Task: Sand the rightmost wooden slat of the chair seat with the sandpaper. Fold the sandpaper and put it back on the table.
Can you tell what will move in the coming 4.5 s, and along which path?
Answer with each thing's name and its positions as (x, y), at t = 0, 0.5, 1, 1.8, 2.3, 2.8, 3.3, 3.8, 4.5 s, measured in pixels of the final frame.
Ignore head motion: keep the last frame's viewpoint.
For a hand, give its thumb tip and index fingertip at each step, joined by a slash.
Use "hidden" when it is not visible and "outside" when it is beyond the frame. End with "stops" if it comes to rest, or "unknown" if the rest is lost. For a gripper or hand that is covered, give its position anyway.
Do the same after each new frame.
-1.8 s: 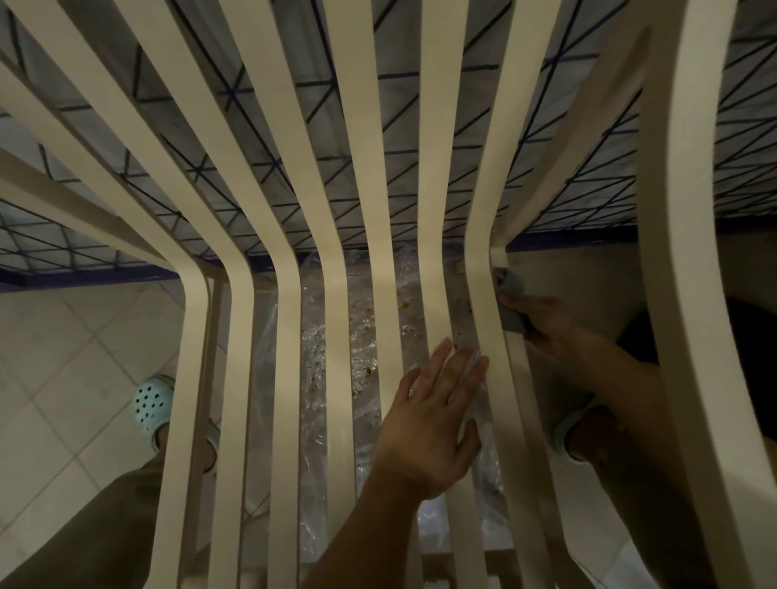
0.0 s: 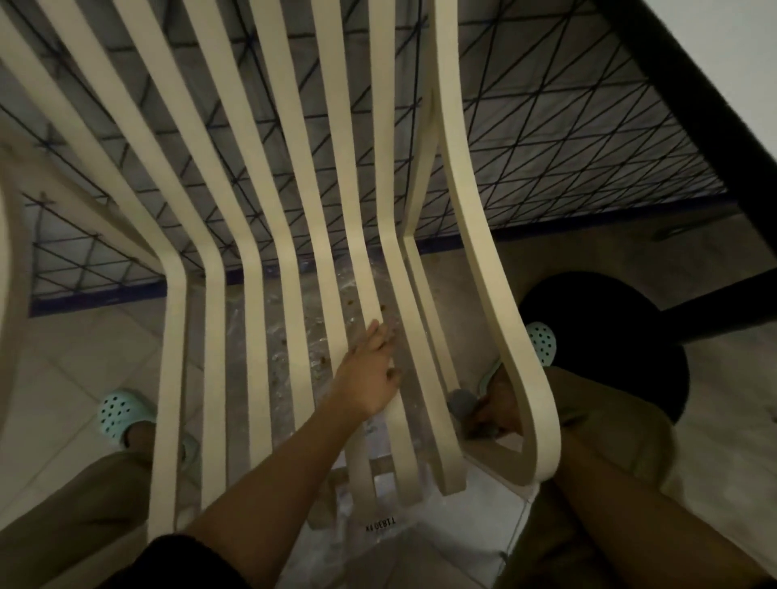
gray sandpaper sheet: hidden (561, 350) (346, 496) (251, 551) (283, 549) outside (238, 556) outside outside
left hand: (396, 366)/(397, 330) (351, 424)/(370, 420) (290, 494)/(290, 464) (195, 545)/(205, 536) outside/(242, 504) outside/(257, 518) (200, 538)/(183, 464) (173, 560)/outside (75, 579)/outside

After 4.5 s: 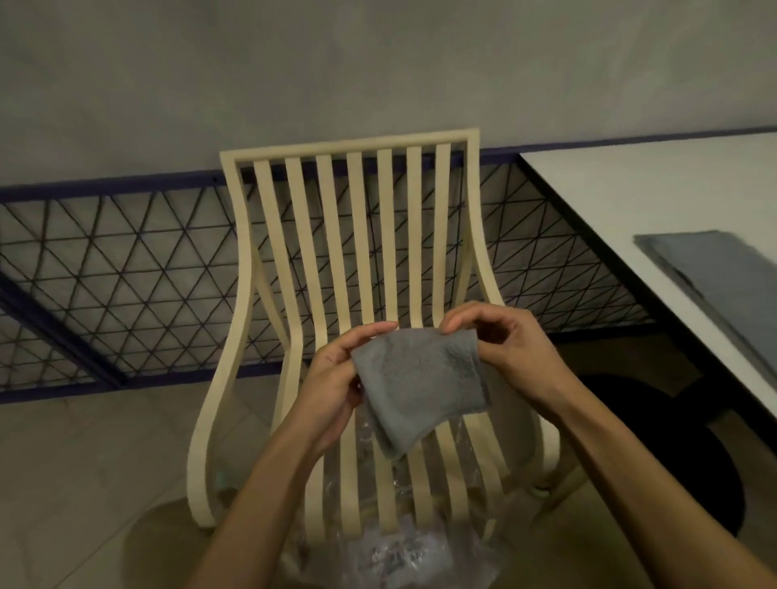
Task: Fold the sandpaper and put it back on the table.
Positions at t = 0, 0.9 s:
gray sandpaper sheet: (420, 383) outside
left hand: (379, 352)/(399, 329) outside
right hand: (455, 339)/(445, 335) outside

